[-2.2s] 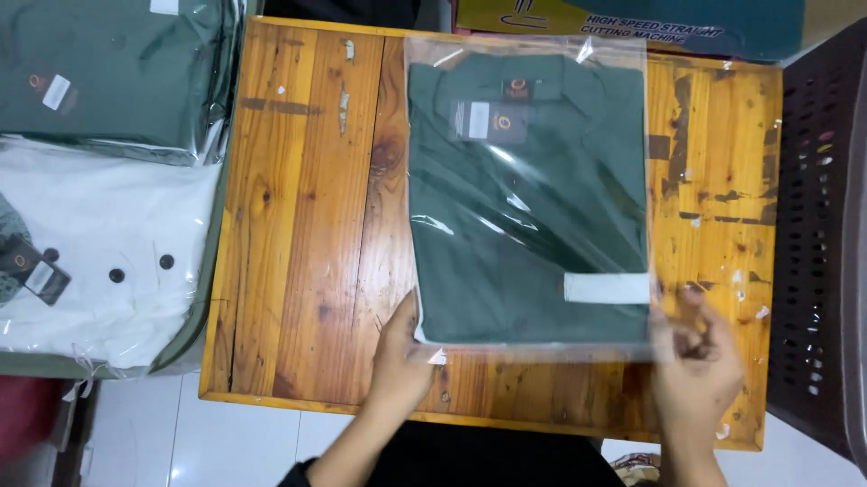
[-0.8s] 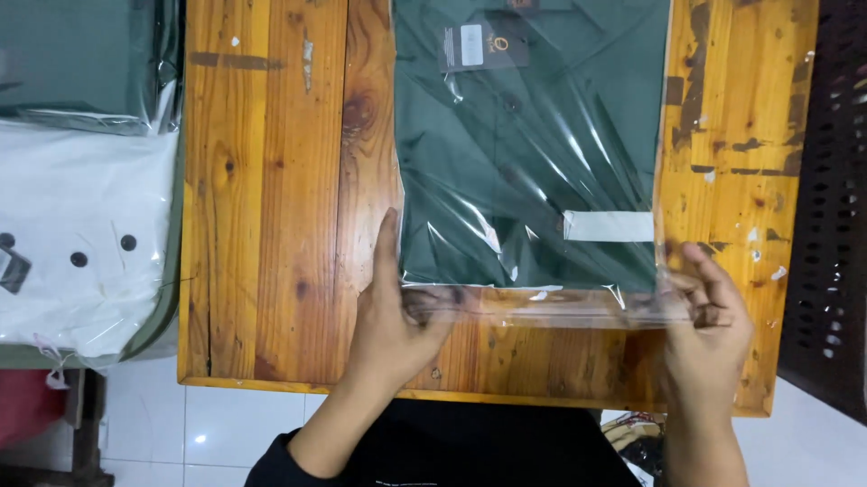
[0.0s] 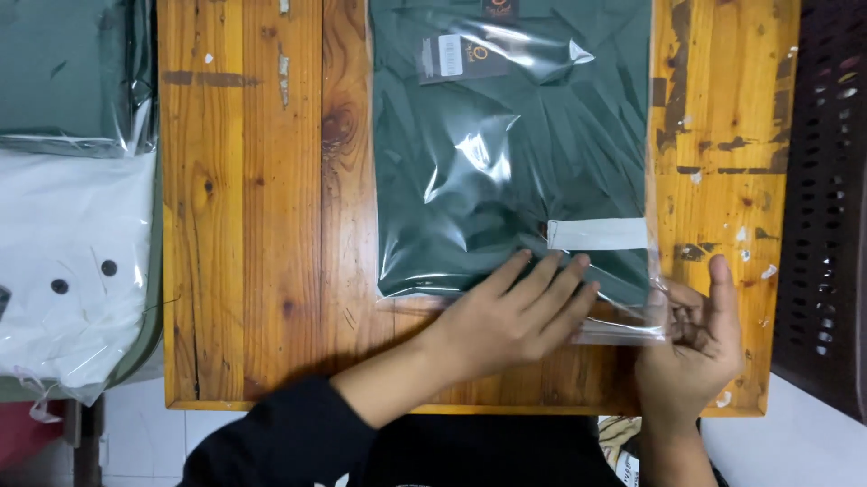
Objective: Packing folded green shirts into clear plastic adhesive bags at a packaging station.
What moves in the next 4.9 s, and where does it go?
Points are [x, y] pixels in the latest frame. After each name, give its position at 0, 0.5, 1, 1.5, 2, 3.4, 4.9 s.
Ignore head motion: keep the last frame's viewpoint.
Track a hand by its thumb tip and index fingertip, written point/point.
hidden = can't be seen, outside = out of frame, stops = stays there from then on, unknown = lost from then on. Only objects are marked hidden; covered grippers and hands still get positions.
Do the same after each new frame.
folded green and white shirt in clear plastic bag: [512, 149] [513, 149] [516, 138] [517, 114] [516, 136] [514, 221] [520, 232]
left hand: [575, 308]/[588, 282] [577, 254]/[578, 257] [395, 297]/[410, 250] [369, 262]/[400, 229] [380, 312]/[379, 287] [488, 197]/[446, 90] [481, 107]/[476, 77]
right hand: [655, 294]/[723, 261] [652, 288]/[694, 268] [616, 283]/[607, 276] [634, 265]/[625, 264] [637, 306]/[661, 317] [571, 146]/[613, 77] [634, 319]/[641, 296]

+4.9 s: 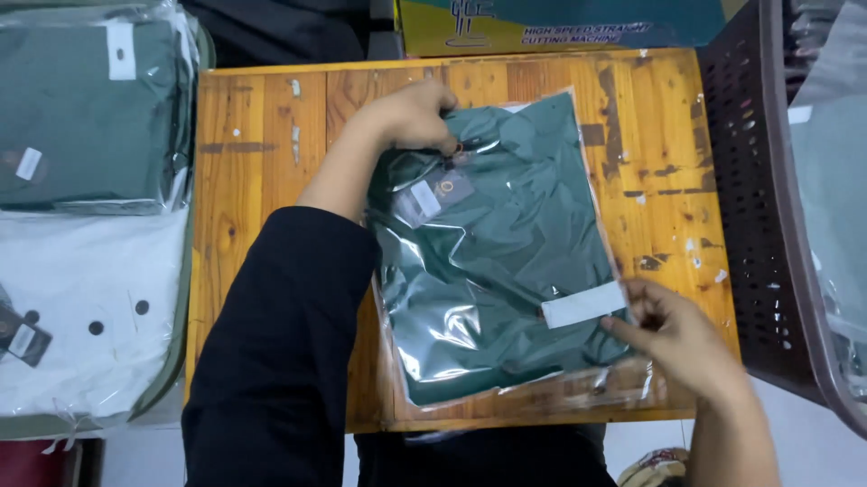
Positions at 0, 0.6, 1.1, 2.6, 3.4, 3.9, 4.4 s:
folded green and white shirt in clear plastic bag: [499, 253] [482, 172] [460, 215] [458, 163] [469, 170] [473, 174] [476, 179]
left hand: [456, 153]/[450, 131] [380, 61]/[373, 55] [428, 237]/[416, 164] [451, 320]/[482, 270] [445, 333]/[481, 267] stops
right hand: [608, 324]/[612, 303] [589, 363]/[563, 314] [540, 232]/[540, 175] [448, 349]/[435, 326] [455, 351]/[446, 337] [453, 361]/[456, 357] [450, 340]/[448, 334]

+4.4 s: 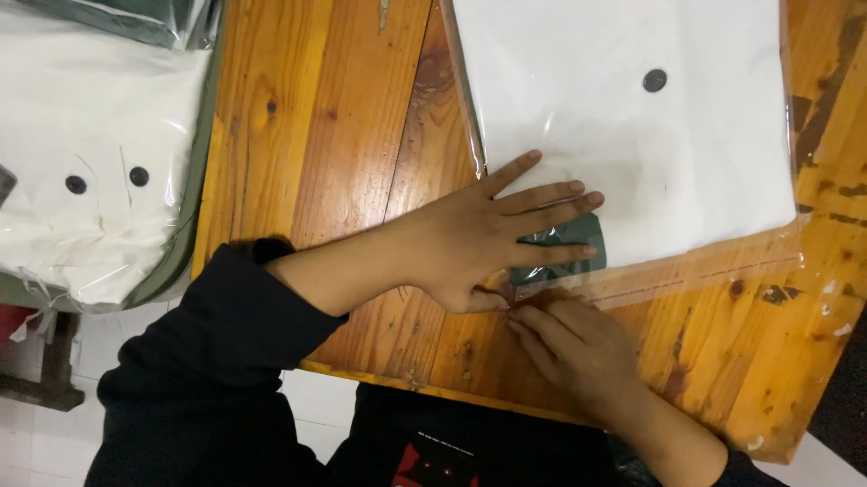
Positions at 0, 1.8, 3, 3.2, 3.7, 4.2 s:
folded green and white shirt in clear plastic bag: [626, 133] [627, 88] [611, 136] [618, 136] stops
left hand: [514, 305]/[594, 253] [546, 340]/[551, 323] [443, 320]/[446, 311] [446, 317]/[448, 310] [528, 331]/[549, 321] [509, 294]/[548, 284]
right hand: [515, 319]/[517, 313] outside [650, 380]/[704, 319] [625, 332]/[637, 310] [644, 325]/[642, 308] [666, 313]/[646, 297]

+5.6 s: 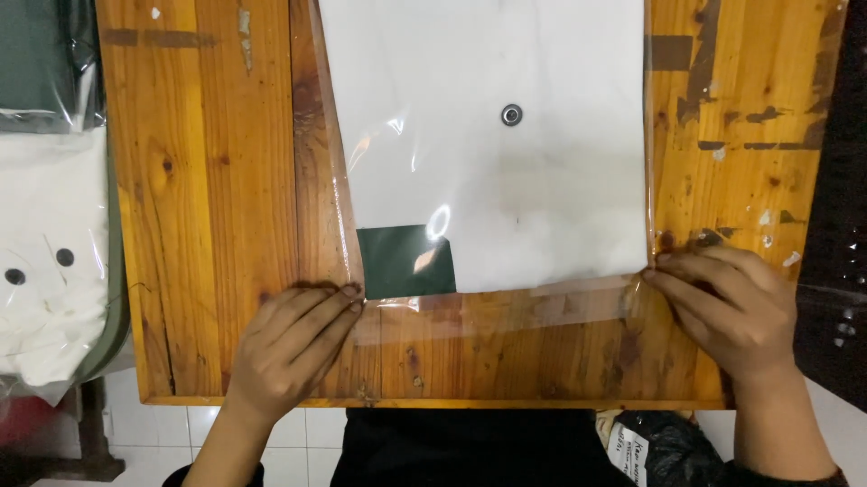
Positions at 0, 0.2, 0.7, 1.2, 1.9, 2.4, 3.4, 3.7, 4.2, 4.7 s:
folded green and white shirt in clear plastic bag: [494, 139] [493, 141] [495, 143] [494, 148] [496, 150] [497, 149] [497, 129] [493, 124] [503, 116] [464, 154]
left hand: [352, 319]/[359, 307] [350, 316]/[355, 311] [351, 314]/[357, 311] [354, 323]/[356, 324] [356, 303]/[357, 303] [355, 299]/[352, 307] [414, 246]/[394, 155] [316, 259]/[309, 159] [370, 100]/[330, 80] [324, 100]/[241, 15]
right hand: [660, 273]/[652, 272] [661, 273]/[657, 267] [648, 284]/[653, 273] [661, 285]/[655, 288] [662, 261]/[667, 272] [649, 255]/[662, 266] [616, 193]/[641, 114] [724, 203]/[704, 151] [482, 312]/[481, 259] [504, 316]/[493, 278]

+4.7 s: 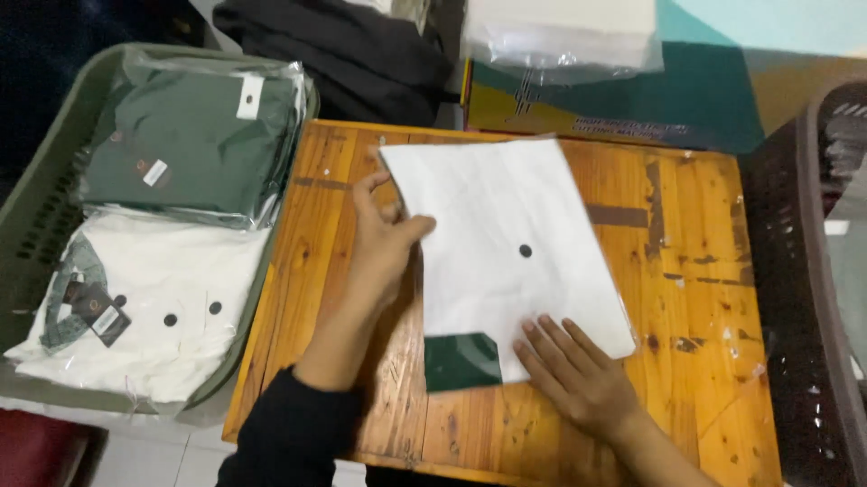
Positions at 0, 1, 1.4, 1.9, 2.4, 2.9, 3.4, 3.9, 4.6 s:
folded green and white shirt in clear plastic bag: [504, 257] [512, 271] [506, 273] [509, 275] [505, 267] [508, 270] [509, 264] [510, 260] [509, 280]
left hand: [429, 221]/[393, 180] [477, 220]/[465, 172] [480, 230]/[465, 177] [478, 226]/[463, 174] [511, 218]/[507, 176] [508, 221]/[503, 179] [514, 325]/[509, 239] [479, 308]/[465, 228] [404, 270]/[378, 223]
right hand: [528, 375]/[520, 343] [541, 246]/[558, 198] [538, 242]/[558, 198] [549, 241]/[559, 200] [527, 220]/[535, 181] [526, 221]/[534, 182] [522, 325]/[530, 253] [526, 331]/[540, 254] [581, 332]/[600, 294]

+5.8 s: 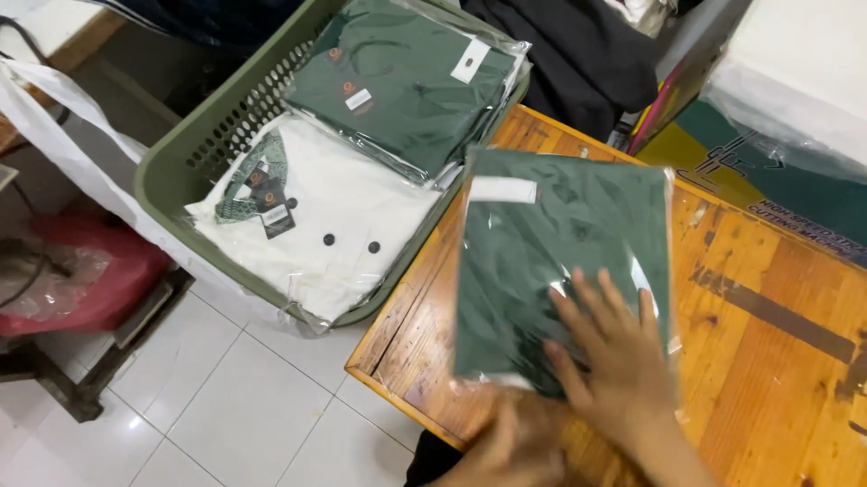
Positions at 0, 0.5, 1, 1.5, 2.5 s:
folded green and white shirt in clear plastic bag: [566, 275] [629, 348] [558, 251] [422, 89] [405, 76]
left hand: [547, 409]/[556, 395] [540, 246]/[527, 242] [490, 173]/[487, 152] [336, 48]/[339, 23] [522, 73]/[536, 46]
right hand: [550, 347]/[551, 294] [738, 433]/[789, 423] [648, 322]/[653, 295] [460, 134]/[474, 94] [476, 137]/[490, 99]

